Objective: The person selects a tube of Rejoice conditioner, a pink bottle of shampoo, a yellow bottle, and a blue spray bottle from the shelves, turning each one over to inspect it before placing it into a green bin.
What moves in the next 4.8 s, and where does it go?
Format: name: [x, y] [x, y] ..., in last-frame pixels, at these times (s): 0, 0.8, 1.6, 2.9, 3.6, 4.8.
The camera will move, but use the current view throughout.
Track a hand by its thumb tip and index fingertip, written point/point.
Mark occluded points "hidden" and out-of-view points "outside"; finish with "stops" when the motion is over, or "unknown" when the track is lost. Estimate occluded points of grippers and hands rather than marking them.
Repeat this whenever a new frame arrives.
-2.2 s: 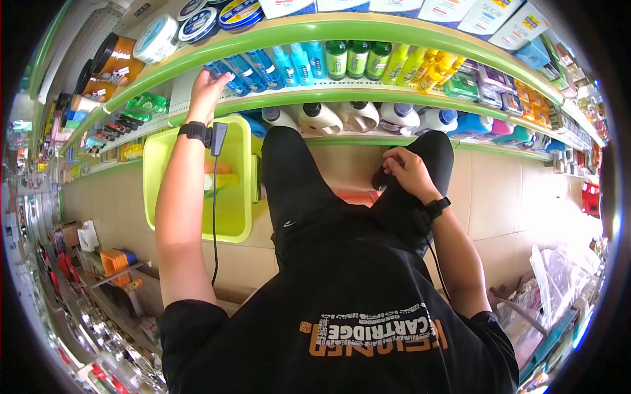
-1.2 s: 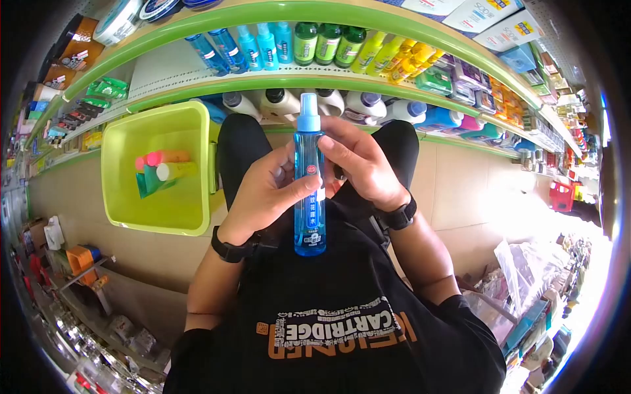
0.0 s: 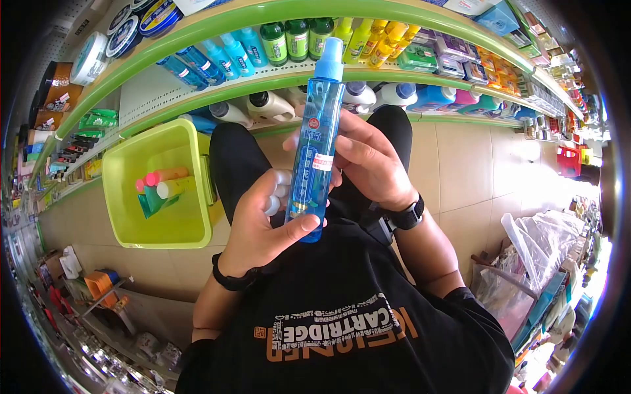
clear dark blue spray bottle: [317, 148] [292, 155] [294, 155] [291, 145] [255, 199] [175, 200]
left hand: [318, 219]/[307, 180] [291, 213]/[309, 181] [294, 212]/[309, 182] [304, 197]/[296, 167] [203, 179]/[207, 170] [163, 206]/[158, 203]
right hand: [343, 138]/[305, 115] [316, 172]/[301, 128] [316, 171]/[301, 128] [303, 169]/[299, 128] [266, 204]/[246, 191] [316, 156]/[311, 151]

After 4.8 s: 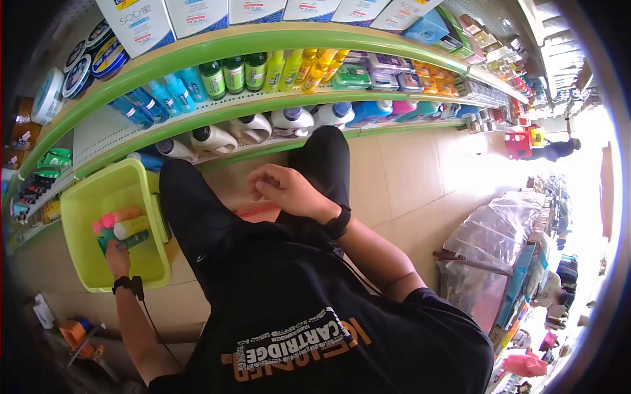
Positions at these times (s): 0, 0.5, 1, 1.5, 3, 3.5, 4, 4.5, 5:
clear dark blue spray bottle: [132, 112] [132, 112] [132, 112] [113, 139] [244, 182] [242, 184] [237, 178] stops
left hand: [122, 248]/[117, 245] [116, 250]/[109, 247] [118, 131]/[109, 118] [118, 137]/[114, 131] [248, 238]/[260, 206] [246, 242]/[254, 208] [260, 241]/[239, 218] [262, 239]/[240, 218] [269, 246]/[244, 216]
right hand: [257, 185]/[252, 181] [257, 188]/[250, 183] [252, 192]/[244, 189] [273, 193]/[265, 191] [259, 204]/[235, 167] [257, 210]/[231, 168] [258, 203]/[236, 165] stops

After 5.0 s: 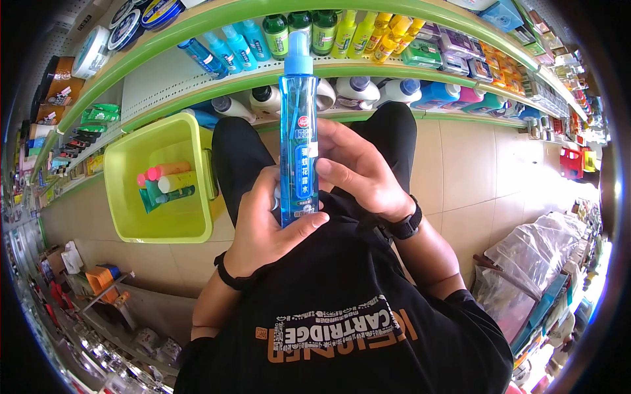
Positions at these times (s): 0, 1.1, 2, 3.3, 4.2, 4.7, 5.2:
clear dark blue spray bottle: [299, 138] [302, 148] [298, 143] [179, 201] stops
clear dark blue spray bottle: [205, 58] [205, 58] [205, 58] [205, 58] [205, 58] [205, 60] [224, 147]
left hand: [324, 215]/[301, 180] [286, 180]/[317, 181] [295, 183]/[304, 178] [179, 204]/[171, 197] [170, 166]/[160, 164] [216, 60]/[205, 54] [223, 144]/[226, 140]
right hand: [321, 167]/[301, 123] [313, 166]/[300, 132] [308, 164]/[297, 135] [323, 149]/[315, 146] [321, 156]/[314, 155] [338, 156]/[328, 153] [316, 154]/[307, 153]

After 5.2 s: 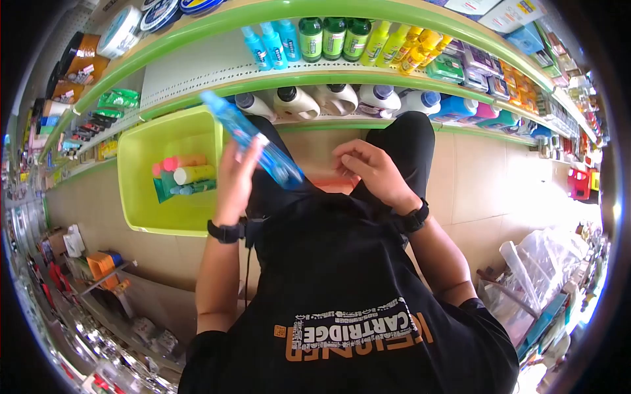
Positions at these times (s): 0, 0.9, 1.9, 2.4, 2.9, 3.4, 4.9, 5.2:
clear dark blue spray bottle: [254, 143] [364, 152] [359, 158] [361, 152] [355, 158] [356, 158] [320, 185] [250, 185]
left hand: [254, 139]/[256, 135] [351, 210]/[356, 187] [353, 231]/[348, 178] [349, 205]/[347, 181] [341, 203]/[352, 186] [340, 207]/[351, 188] [302, 174]/[299, 153] [231, 169]/[228, 154]
right hand: [345, 158]/[336, 156] [391, 139]/[356, 124] [375, 169]/[346, 136] [358, 170]/[346, 132] [364, 175]/[343, 134] [361, 180]/[342, 137] [325, 208]/[315, 187] [314, 197]/[301, 173]

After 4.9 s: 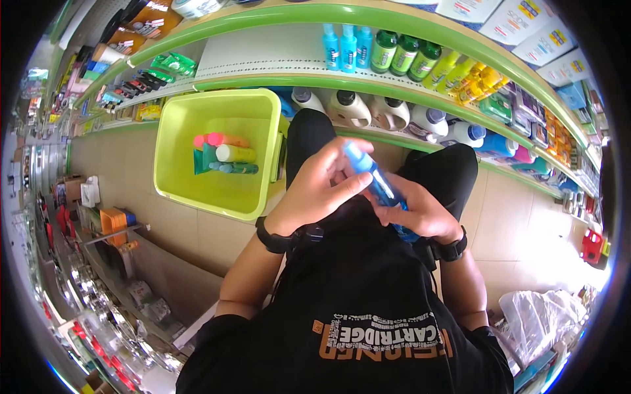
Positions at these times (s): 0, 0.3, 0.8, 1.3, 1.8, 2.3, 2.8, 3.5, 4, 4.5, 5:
clear dark blue spray bottle: [383, 191] [330, 173] [205, 120] [223, 129] [229, 130] [237, 127] stops
small turquoise spray bottle: [330, 47] [330, 47] [330, 47] [330, 47] [330, 47] [330, 47] [316, 50] [388, 177] [417, 161] [411, 160] [408, 166]
left hand: [366, 176]/[367, 156] [304, 155]/[302, 140] [201, 116]/[194, 117] [214, 127]/[207, 124] [213, 126]/[205, 120] [311, 63]/[303, 40] [324, 50]/[319, 50] [393, 186]/[384, 141] [402, 201]/[403, 175] [399, 202]/[397, 178] [397, 200]/[404, 184]
right hand: [378, 214]/[369, 192] [369, 201]/[360, 176] [439, 162]/[434, 156] [439, 158]/[435, 154] [436, 154]/[433, 151] [437, 156]/[434, 154] [444, 163]/[442, 160] [400, 165]/[388, 160] [433, 163]/[419, 143] [420, 178]/[411, 143] [409, 184]/[404, 152]

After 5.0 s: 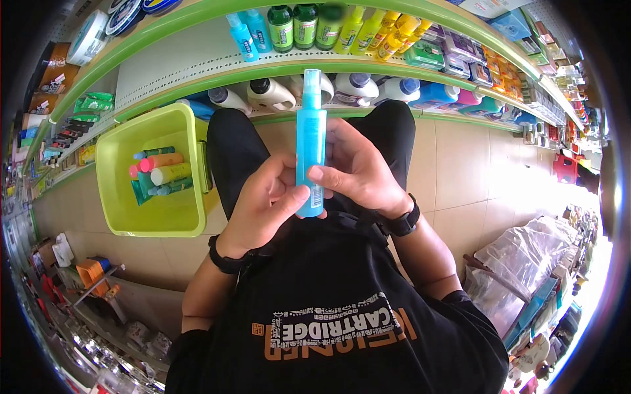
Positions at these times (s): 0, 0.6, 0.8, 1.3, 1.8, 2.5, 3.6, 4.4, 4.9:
small turquoise spray bottle: [311, 148] [310, 149] [311, 150] [302, 152] [268, 198] [155, 151] [169, 146] [162, 150] [162, 150]
small turquoise spray bottle: [243, 38] [243, 38] [243, 38] [243, 38] [243, 38] [243, 38] [243, 38] [242, 37] [263, 130]
left hand: [306, 188]/[314, 167] [305, 190]/[312, 167] [305, 192]/[312, 168] [303, 181]/[285, 159] [244, 178]/[245, 167] [148, 142]/[142, 144] [157, 149]/[155, 146] [254, 44]/[242, 39] [262, 126]/[266, 124]
right hand: [313, 169]/[305, 133] [311, 178]/[305, 136] [310, 180]/[306, 136] [305, 172]/[302, 158] [285, 210]/[276, 202] [385, 116]/[378, 111] [382, 109]/[375, 105] [390, 114]/[384, 109] [368, 121]/[359, 117]

